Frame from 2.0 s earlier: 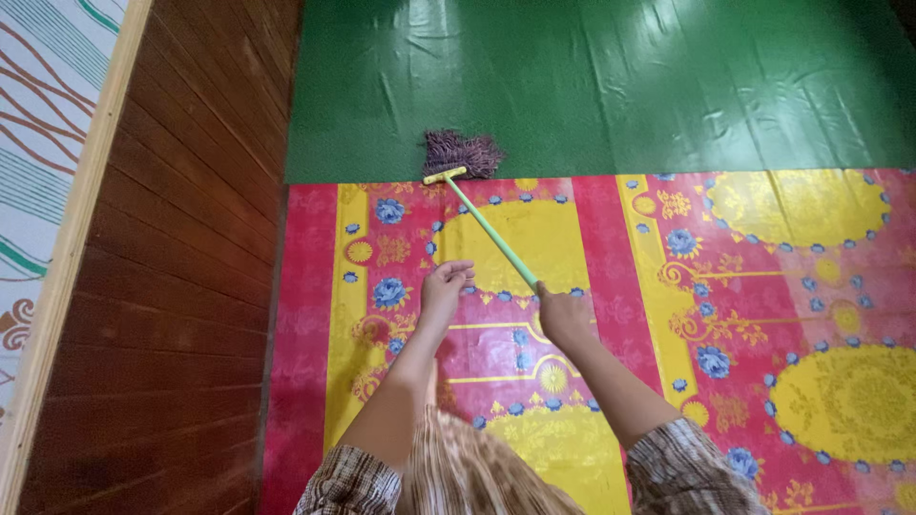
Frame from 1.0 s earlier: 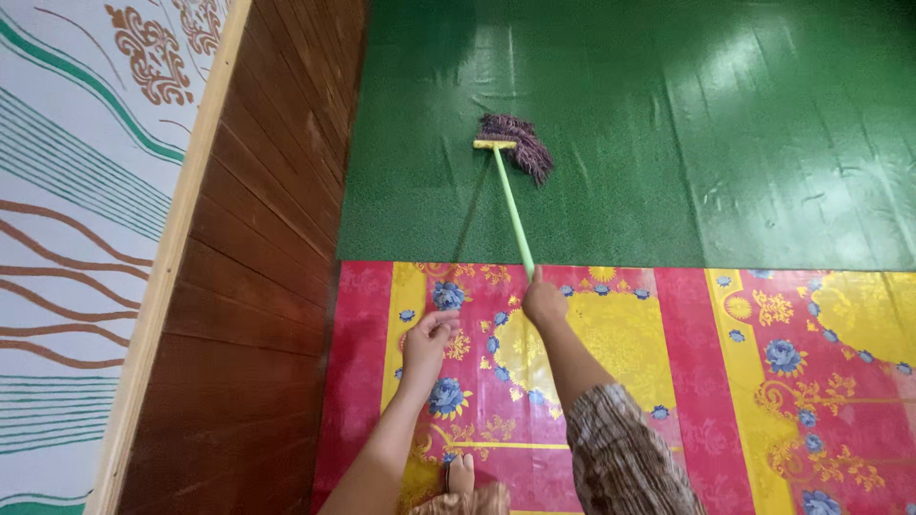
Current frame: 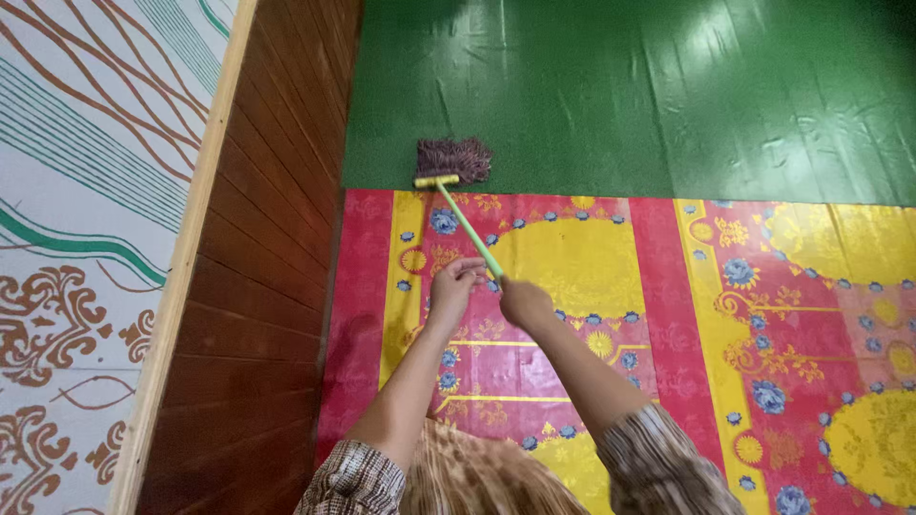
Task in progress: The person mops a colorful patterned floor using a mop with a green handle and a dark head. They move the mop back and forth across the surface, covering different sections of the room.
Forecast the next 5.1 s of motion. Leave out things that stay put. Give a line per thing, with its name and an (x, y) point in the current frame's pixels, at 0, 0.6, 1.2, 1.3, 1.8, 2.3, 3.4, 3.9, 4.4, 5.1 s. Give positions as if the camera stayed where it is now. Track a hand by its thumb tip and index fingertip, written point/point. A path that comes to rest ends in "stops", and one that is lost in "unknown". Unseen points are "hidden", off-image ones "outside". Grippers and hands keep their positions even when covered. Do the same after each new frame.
mop with green handle and dark head: (462, 219) (449, 200) (423, 217) (415, 223) (393, 258) (401, 210) (380, 240) (392, 215) (400, 186) (420, 232)
left hand: (473, 272)/(482, 263) (399, 330)/(408, 318) (396, 314)/(405, 303) (397, 314)/(406, 302) (399, 318)/(409, 307) (363, 333)/(373, 323) (380, 313)/(389, 302) (359, 335)/(369, 323) (350, 335)/(360, 325) (395, 317)/(401, 306)
right hand: (505, 289)/(505, 284) (478, 270)/(482, 270) (443, 306)/(451, 303) (436, 310)/(445, 304) (449, 345)/(443, 321) (433, 294)/(434, 275) (432, 325)/(424, 296) (419, 291)/(424, 275) (429, 271)/(431, 250) (460, 307)/(478, 294)

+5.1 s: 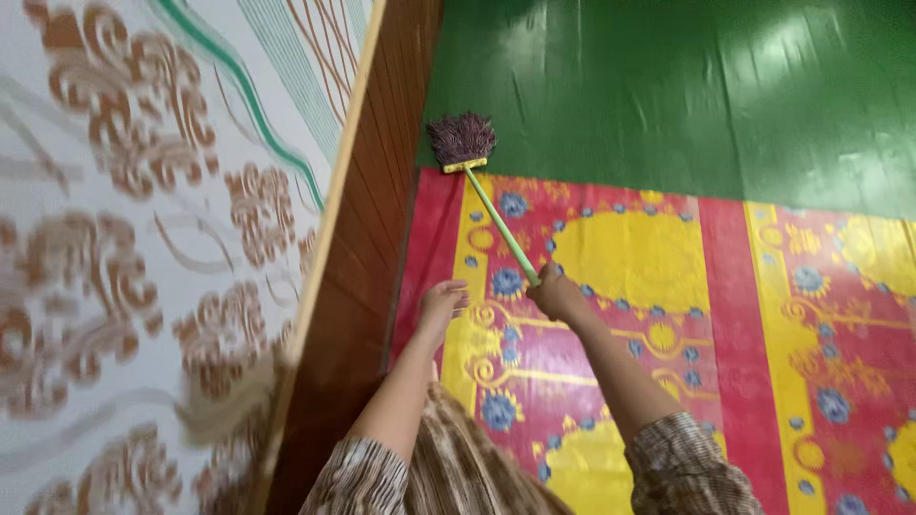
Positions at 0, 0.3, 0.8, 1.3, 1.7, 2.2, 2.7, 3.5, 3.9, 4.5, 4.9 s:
mop with green handle and dark head: (494, 213) (496, 228) (473, 244) (436, 233) (454, 224) (491, 212) (469, 256) (453, 260) (453, 225) (450, 246) (429, 272)
left hand: (459, 295)/(464, 285) (489, 299)/(495, 293) (478, 289)/(486, 293) (427, 296)/(421, 298) (446, 272)/(442, 275) (486, 264)/(485, 269) (456, 326)/(456, 335) (439, 359)/(438, 361) (439, 298)/(439, 304) (438, 339)/(440, 345) (423, 354)/(424, 358)
right hand: (528, 290)/(545, 280) (525, 298)/(537, 290) (499, 298)/(493, 299) (485, 279)/(481, 282) (485, 252)/(478, 259) (485, 223)/(490, 202) (457, 286)/(464, 273) (447, 298)/(454, 287) (472, 289)/(474, 253) (435, 307)/(437, 289) (435, 316)/(419, 297)

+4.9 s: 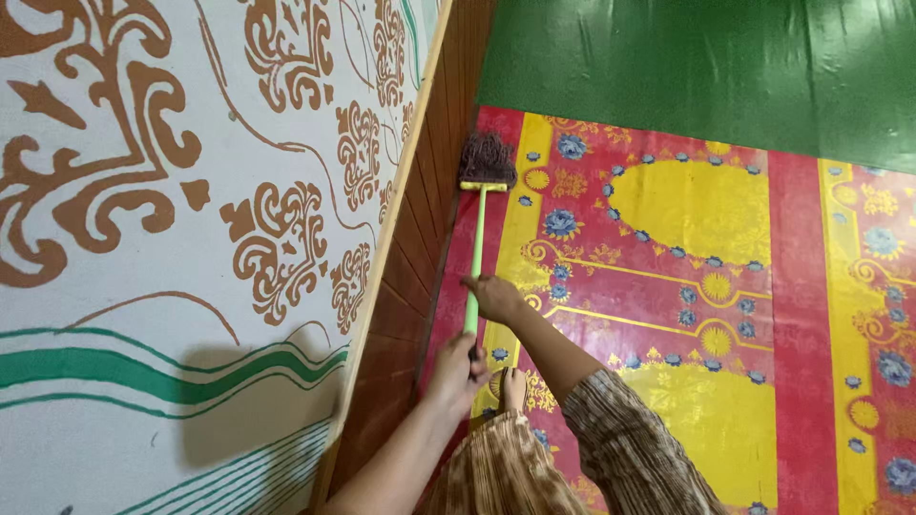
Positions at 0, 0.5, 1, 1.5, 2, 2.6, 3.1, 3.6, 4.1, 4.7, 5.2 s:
mop with green handle and dark head: (477, 250) (491, 207) (511, 200) (536, 260) (571, 237) (601, 194) (605, 261) (623, 264) (648, 204) (667, 233) (665, 272)
left hand: (471, 335)/(473, 339) (486, 295)/(487, 299) (515, 290)/(511, 285) (505, 364)/(503, 353) (538, 331)/(537, 328) (600, 275)/(598, 275) (583, 352)/(576, 346) (597, 345)/(598, 332) (635, 285)/(635, 284) (667, 320)/(661, 319) (682, 356)/(682, 354)
right hand: (478, 296)/(462, 276) (478, 276)/(476, 259) (507, 263)/(502, 255) (513, 329)/(510, 319) (543, 301)/(541, 295) (586, 251)/(581, 243) (579, 314)/(576, 312) (591, 316)/(588, 312) (626, 259)/(619, 253) (646, 289)/(636, 277) (643, 309)/(630, 320)

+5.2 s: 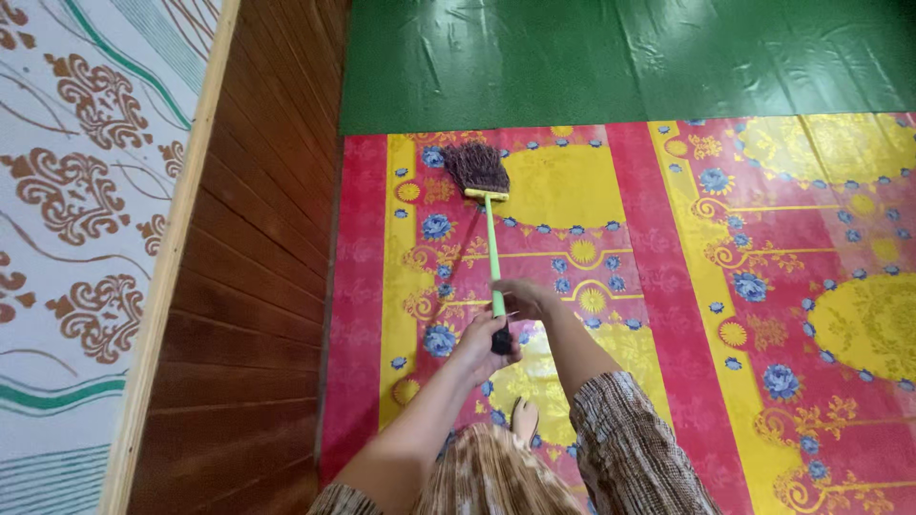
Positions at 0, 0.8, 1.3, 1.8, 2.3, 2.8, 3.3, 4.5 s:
mop with green handle and dark head: (492, 246) (510, 242) (549, 272) (535, 228) (528, 173) (526, 215) (493, 289) (490, 237)
left hand: (503, 316)/(506, 315) (452, 313)/(454, 303) (511, 325)/(516, 312) (476, 318)/(482, 305) (464, 293)/(470, 282) (475, 305)/(482, 291) (473, 357)/(480, 344) (413, 354)/(422, 339)
right hand: (491, 283)/(489, 296) (560, 322)/(553, 308) (619, 350)/(621, 350) (564, 291)/(567, 295) (554, 245)/(556, 244) (551, 283)/(555, 293) (540, 373)/(542, 363) (514, 313)/(520, 320)

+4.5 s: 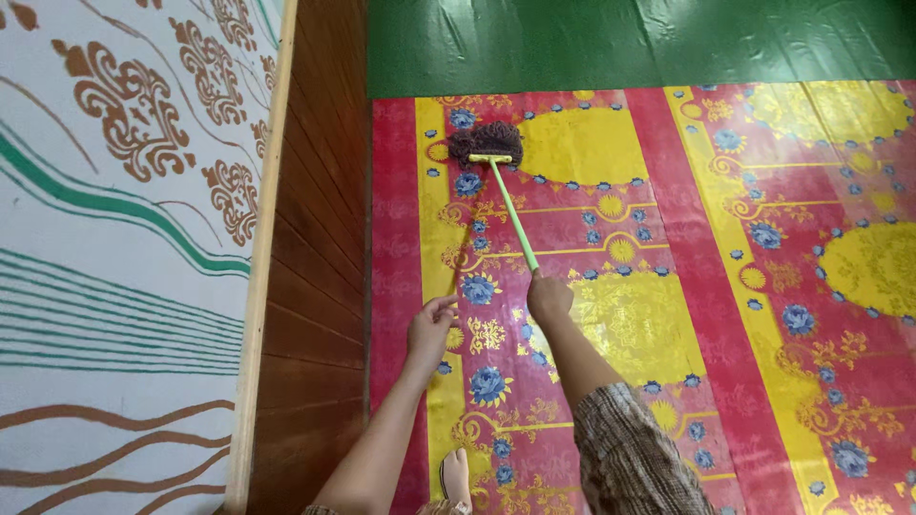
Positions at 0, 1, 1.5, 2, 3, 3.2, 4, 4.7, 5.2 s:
mop with green handle and dark head: (510, 206) (450, 292) (438, 225) (428, 223) (402, 232) (405, 201) (463, 204) (563, 260) (551, 208)
left hand: (449, 312)/(455, 298) (447, 359)/(454, 345) (398, 337)/(404, 322) (393, 326)/(401, 312) (389, 333)/(396, 318) (388, 318)/(394, 305) (421, 310)/(428, 300) (533, 322)/(542, 311) (521, 282)/(527, 271)
right hand: (535, 276)/(540, 284) (497, 373)/(500, 363) (465, 301)/(468, 287) (451, 297)/(458, 289) (430, 308)/(434, 289) (429, 275)/(435, 267) (517, 283)/(506, 267) (649, 371)/(632, 346) (578, 300)/(574, 286)

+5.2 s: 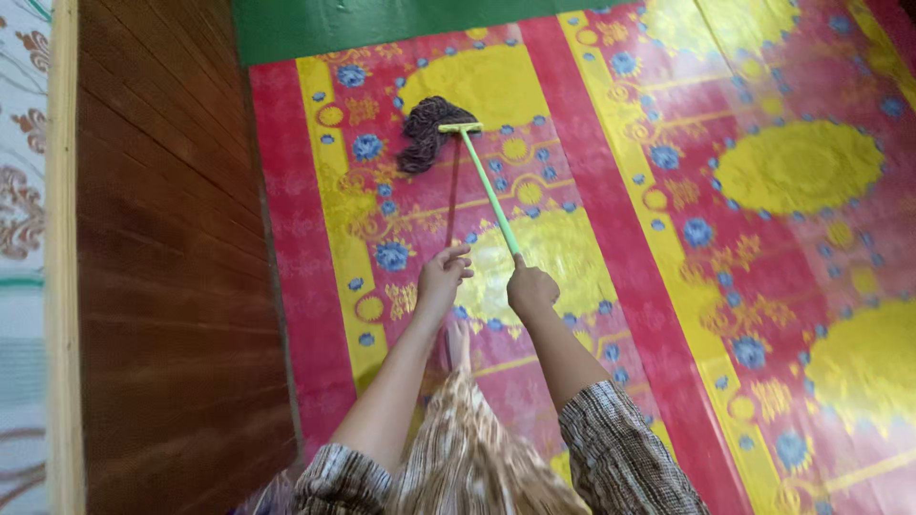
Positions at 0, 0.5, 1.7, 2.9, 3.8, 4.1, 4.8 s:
mop with green handle and dark head: (485, 180) (495, 111) (545, 206) (530, 82) (590, 182) (591, 177) (551, 94)
left hand: (460, 263)/(466, 250) (461, 230)/(465, 217) (514, 257)/(516, 244) (504, 213)/(507, 204) (575, 238)/(577, 226) (572, 246)/(574, 232) (529, 209)/(529, 201)
right hand: (522, 272)/(518, 256) (521, 183)/(525, 190) (578, 276)/(582, 277) (558, 150)/(558, 142) (639, 241)/(644, 251) (621, 238)/(619, 239) (572, 169)/(571, 157)

